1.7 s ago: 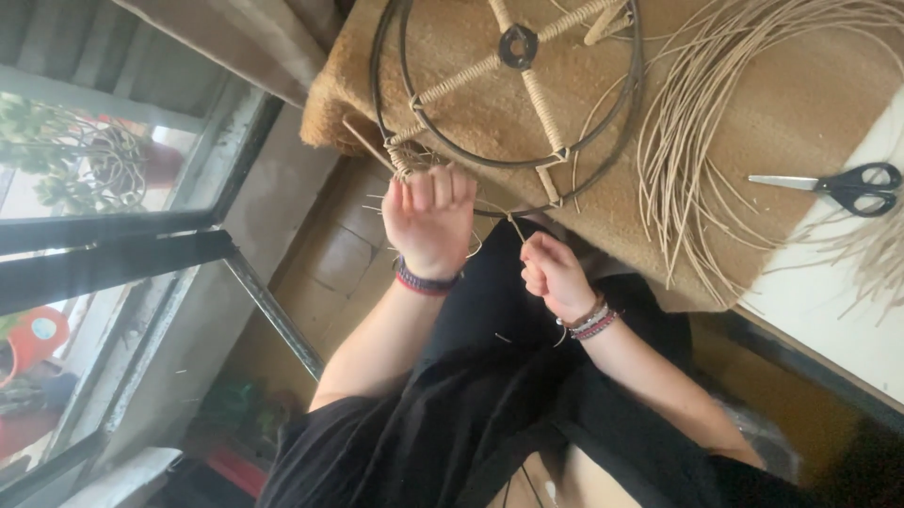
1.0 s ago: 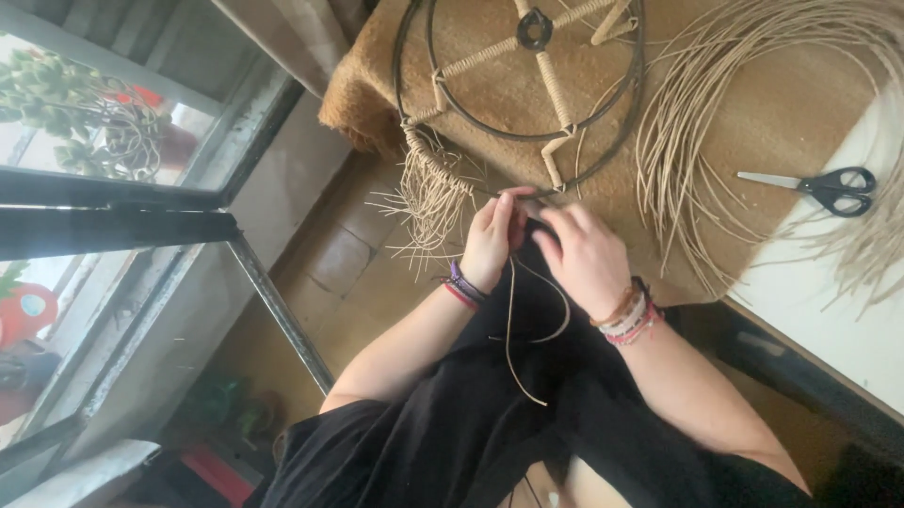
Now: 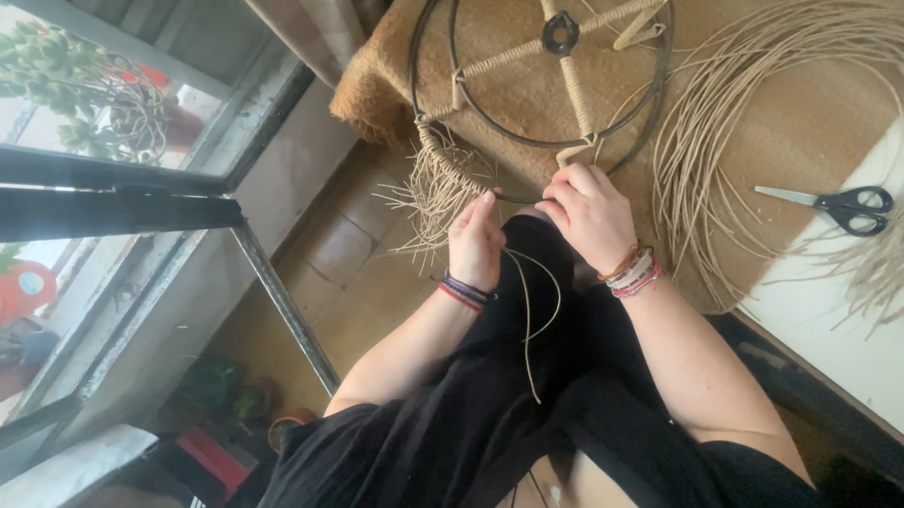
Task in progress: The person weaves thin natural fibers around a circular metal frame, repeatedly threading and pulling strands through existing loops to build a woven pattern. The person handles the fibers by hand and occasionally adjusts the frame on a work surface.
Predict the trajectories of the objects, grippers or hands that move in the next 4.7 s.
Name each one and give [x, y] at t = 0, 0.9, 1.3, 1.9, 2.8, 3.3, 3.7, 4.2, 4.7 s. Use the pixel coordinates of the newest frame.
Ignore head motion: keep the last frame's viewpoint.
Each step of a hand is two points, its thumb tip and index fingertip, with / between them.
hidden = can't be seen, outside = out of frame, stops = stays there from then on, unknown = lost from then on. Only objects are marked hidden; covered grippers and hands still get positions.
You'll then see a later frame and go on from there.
round metal frame with wrapped spokes: [551, 56] [598, 54] [598, 54] [598, 54] [598, 54] [598, 54] [598, 54] [598, 54] [579, 76]
thin tan fiber strand: hidden [702, 179] [735, 212] [702, 303] [679, 342] [653, 288] [635, 270] [614, 288] [560, 268]
left hand: [492, 192]/[501, 188] [632, 265]/[632, 268] [691, 220]/[721, 225] [741, 70]/[758, 75] [721, 297]/[739, 297] [611, 138]/[633, 138] [604, 149]/[624, 147] [529, 240]/[541, 194] [552, 227]/[552, 218]
right hand: [539, 202]/[551, 197] [693, 198]/[685, 195] [757, 277]/[739, 282] [750, 357]/[734, 364] [710, 307]/[699, 294] [689, 318]/[671, 315] [646, 320]/[637, 331] [680, 284]/[659, 271] [558, 226]/[568, 179]

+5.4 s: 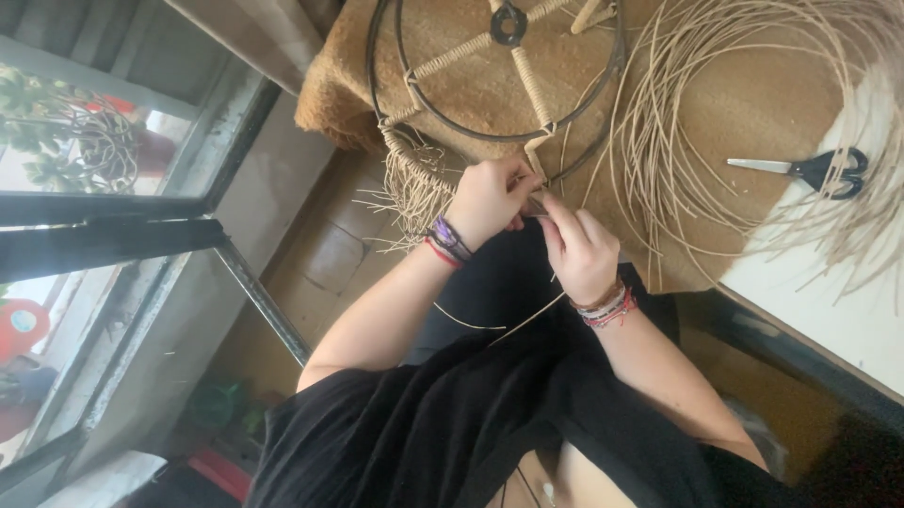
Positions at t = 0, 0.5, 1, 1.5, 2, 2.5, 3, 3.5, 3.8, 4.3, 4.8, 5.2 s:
round metal frame with wrapped spokes: [503, 49] [509, 47] [516, 53] [518, 70] [517, 75] [512, 42] [507, 39] [508, 41] [506, 41] [533, 33] stops
thin tan fiber strand: [541, 209] [520, 220] [519, 210] [507, 219] [507, 229] [508, 258] [514, 259] [494, 256] [498, 243] [414, 231] hidden hidden
thin tan fiber strand: hidden hidden hidden hidden hidden hidden hidden hidden hidden [612, 147] [602, 170] [622, 268]
left hand: [538, 178]/[535, 187] [479, 224]/[484, 215] [460, 167]/[474, 210] [418, 133]/[432, 172] [414, 246]/[448, 289] [495, 186]/[516, 177] [496, 194]/[515, 187] [494, 195]/[502, 196] [474, 188]/[481, 177] [423, 213]/[414, 208] [591, 203]/[615, 193] [526, 141]/[542, 154]
right hand: [544, 214]/[542, 196] [539, 220]/[518, 218] [518, 228]/[517, 226] [527, 245]/[536, 262] [519, 261]/[497, 258] [510, 256]/[523, 261] [512, 190]/[526, 185] [514, 191]/[527, 184] [516, 194]/[525, 186] [596, 204]/[587, 195] [612, 232]/[602, 229] [695, 344]/[682, 331]

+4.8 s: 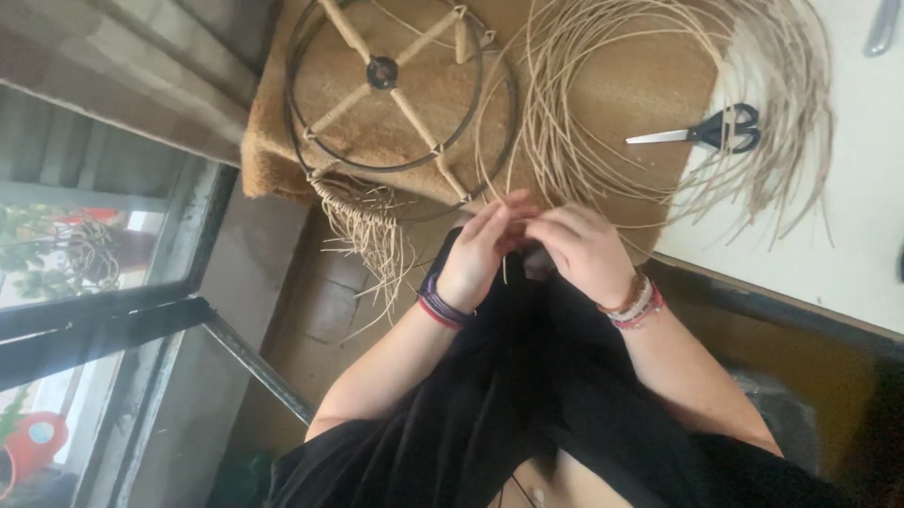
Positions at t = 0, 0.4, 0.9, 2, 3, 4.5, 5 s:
round metal frame with wrapped spokes: [390, 90] [390, 90] [390, 90] [390, 90] [390, 90] [406, 99] [412, 95]
thin tan fiber strand: [508, 176] [554, 260] [578, 276] [580, 354] [550, 258] [472, 245] [460, 237]
left hand: [507, 208]/[528, 194] [440, 165]/[456, 174] [465, 128]/[478, 141] [570, 204]/[593, 219] [404, 149]/[418, 160] [458, 210]/[459, 220] [421, 234]/[434, 214]
right hand: [533, 229]/[523, 228] [630, 316]/[616, 307] [684, 268]/[664, 288] [592, 268]/[582, 284] [607, 307]/[607, 318] [478, 237]/[475, 225] [479, 235]/[474, 238]

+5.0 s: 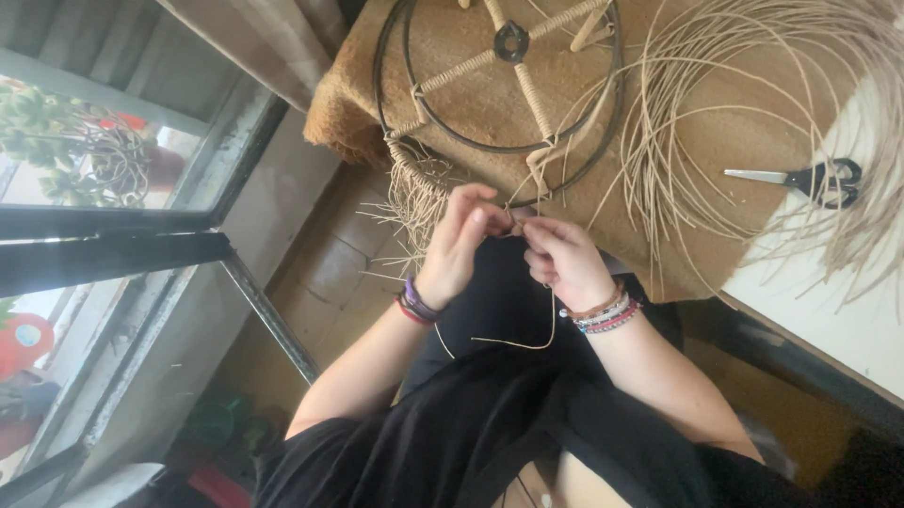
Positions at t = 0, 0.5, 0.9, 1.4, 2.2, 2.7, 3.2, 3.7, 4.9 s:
round metal frame with wrapped spokes: [506, 62] [511, 58] [512, 79] [513, 96] [496, 61] [488, 62] [494, 65] [496, 33] [496, 33]
thin tan fiber strand: [517, 223] [505, 217] [506, 224] [505, 234] [492, 273] [501, 278] [474, 265] [412, 275] hidden
thin tan fiber strand: hidden hidden hidden hidden hidden [550, 135] [550, 135] [529, 169] [627, 296]
left hand: [479, 212]/[493, 194] [460, 200]/[486, 229] [421, 145]/[435, 185] [421, 146]/[434, 186] [482, 199]/[510, 195] [487, 206]/[498, 212] [464, 206]/[473, 218] [456, 228]/[468, 224] [613, 231]/[641, 226]
right hand: [528, 225]/[522, 227] [513, 234]/[505, 235] [524, 255]/[521, 256] [525, 264]/[520, 264] [507, 245]/[515, 227] [497, 204]/[514, 200] [507, 208]/[516, 201] [511, 230]/[508, 220] [629, 302]/[612, 325]

